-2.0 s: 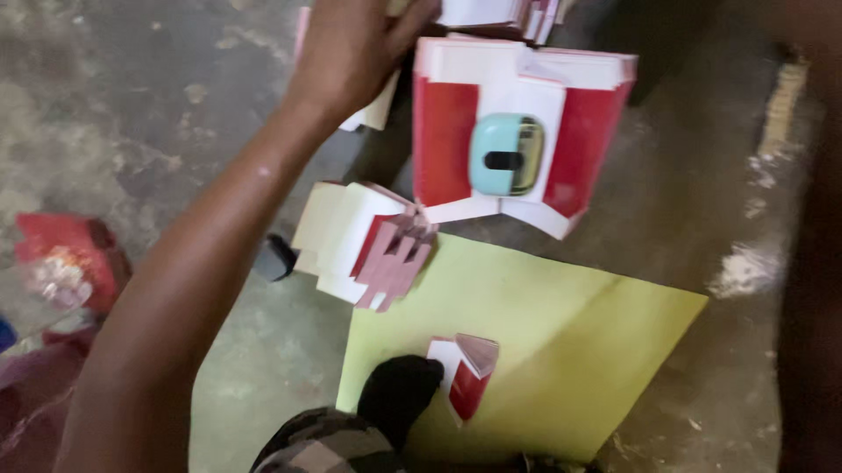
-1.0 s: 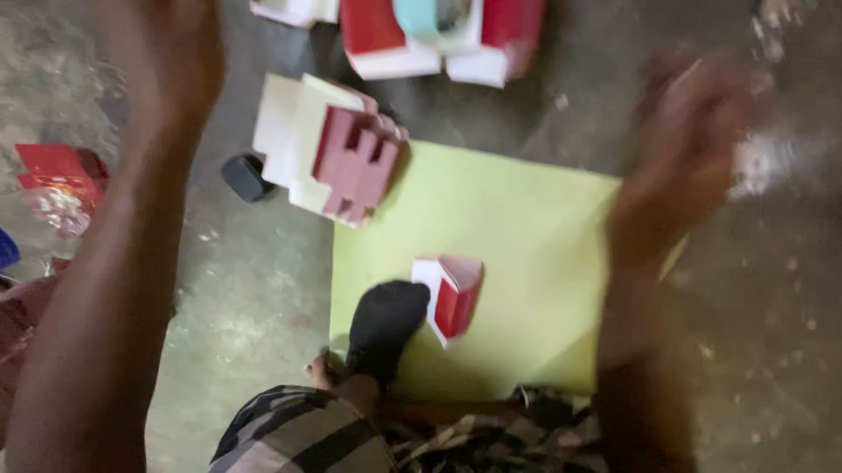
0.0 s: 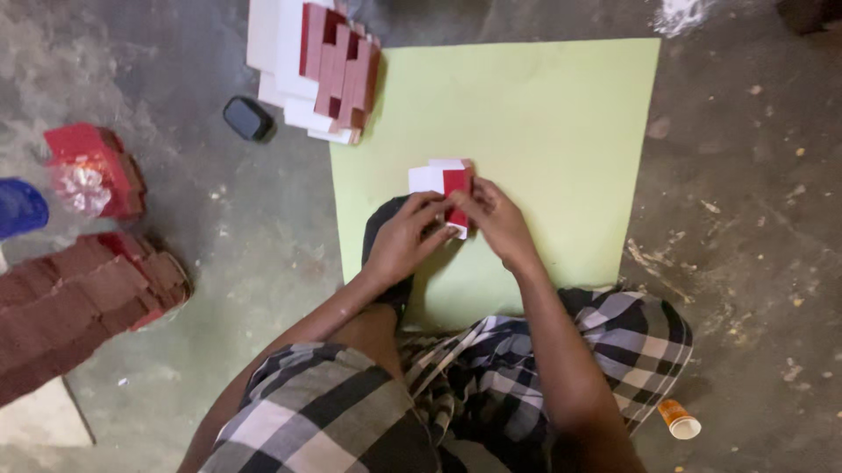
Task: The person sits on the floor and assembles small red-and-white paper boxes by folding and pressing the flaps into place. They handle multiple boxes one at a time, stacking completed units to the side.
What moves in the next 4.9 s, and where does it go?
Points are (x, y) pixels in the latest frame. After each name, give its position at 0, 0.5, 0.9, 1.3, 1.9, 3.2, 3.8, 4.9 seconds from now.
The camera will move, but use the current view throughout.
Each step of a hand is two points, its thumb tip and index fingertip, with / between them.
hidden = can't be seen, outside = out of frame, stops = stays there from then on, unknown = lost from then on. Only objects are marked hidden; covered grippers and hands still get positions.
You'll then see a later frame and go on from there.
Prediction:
small stack of red-and-white box blanks: (443, 193) (573, 166) (660, 82) (679, 105) (677, 88) stops
black earbud case: (247, 118) (247, 118) (243, 142) (613, 104) (684, 79) (652, 78) stops
thick stack of red-and-white box blanks: (297, 42) (297, 42) (297, 42) (297, 42) (297, 42) (450, 238) (470, 248) (468, 197)
left hand: (444, 223)/(443, 204) (337, 166)/(303, 138) (261, 156)/(210, 127) (563, 146)/(597, 74) (624, 136)/(677, 58) (430, 215)/(427, 182) (466, 217)/(467, 199) (449, 214)/(479, 189)
right hand: (461, 198)/(465, 186) (590, 174)/(598, 159) (682, 84)/(678, 80) (694, 107)/(700, 95) (732, 95)/(760, 75) (485, 231)/(486, 208) (483, 220)/(495, 195) (492, 214)/(495, 213)

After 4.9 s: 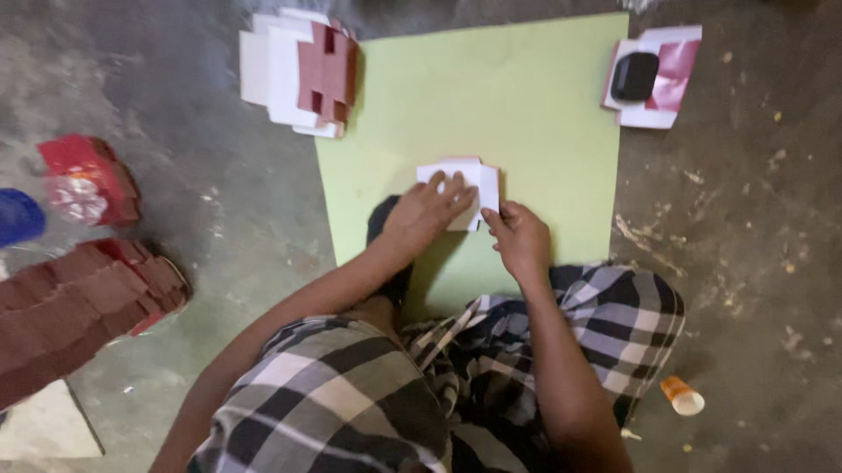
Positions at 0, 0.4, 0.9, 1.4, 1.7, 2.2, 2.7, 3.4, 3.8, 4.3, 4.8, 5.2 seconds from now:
thick stack of red-and-white box blanks: (459, 193) (447, 198) (441, 192) (423, 196) (425, 199) (403, 188) (416, 195) (426, 184) (424, 201) (426, 190) (431, 202) (436, 212)
left hand: (443, 210)/(470, 185) (425, 216)/(438, 195) (421, 205)/(417, 180) (444, 197)/(441, 215) (442, 211)/(448, 215) (425, 212)/(427, 207) (434, 216)/(437, 208) (435, 210)/(439, 205) (436, 218)/(429, 221) (435, 217)/(439, 210) (434, 223)/(436, 216) (436, 223)/(440, 210)
right hand: (484, 209)/(488, 208) (462, 218)/(462, 219) (472, 226)/(486, 209) (440, 245)/(446, 227) (443, 238)/(445, 226) (485, 244)/(483, 239) (464, 217)/(475, 198) (462, 209)/(479, 187) (467, 211)/(487, 190) (460, 213)/(476, 187) (458, 211)/(470, 192) (460, 213)/(467, 195)

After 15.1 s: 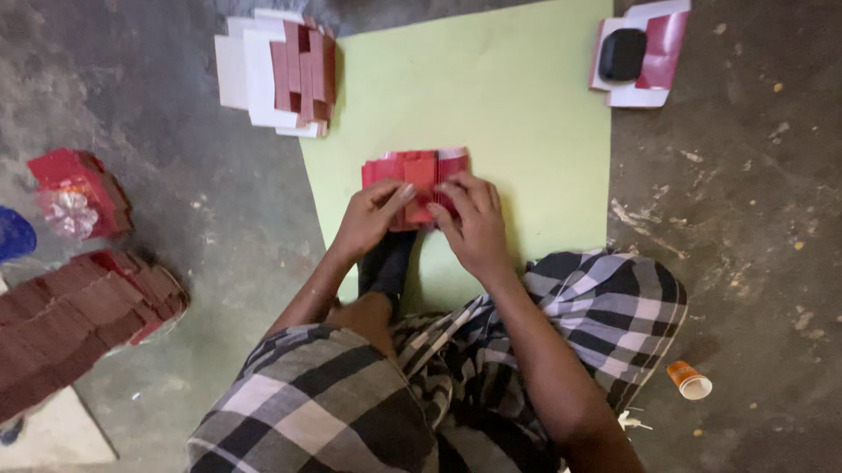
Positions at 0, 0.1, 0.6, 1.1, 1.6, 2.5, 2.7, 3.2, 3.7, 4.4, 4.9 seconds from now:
thick stack of red-and-white box blanks: (417, 185) (418, 187) (421, 191) (424, 194) (443, 189) (424, 192) (427, 193) (431, 200) (433, 194) (434, 207) (436, 201)
left hand: (406, 197)/(411, 198) (412, 199)/(412, 203) (411, 198)/(415, 185) (451, 206)/(463, 160) (426, 201)/(436, 201) (404, 216)/(410, 201) (405, 215)/(412, 202) (413, 221)/(419, 214) (413, 224)/(418, 217) (416, 226)/(421, 221) (415, 228)/(423, 222)
right hand: (442, 207)/(449, 186) (442, 204)/(449, 182) (453, 199)/(455, 182) (460, 214)/(464, 205) (439, 237)/(442, 217) (435, 275)/(433, 265) (430, 243)/(431, 230) (443, 210)/(456, 188) (441, 206)/(461, 181) (445, 210)/(459, 185) (446, 207)/(454, 188)

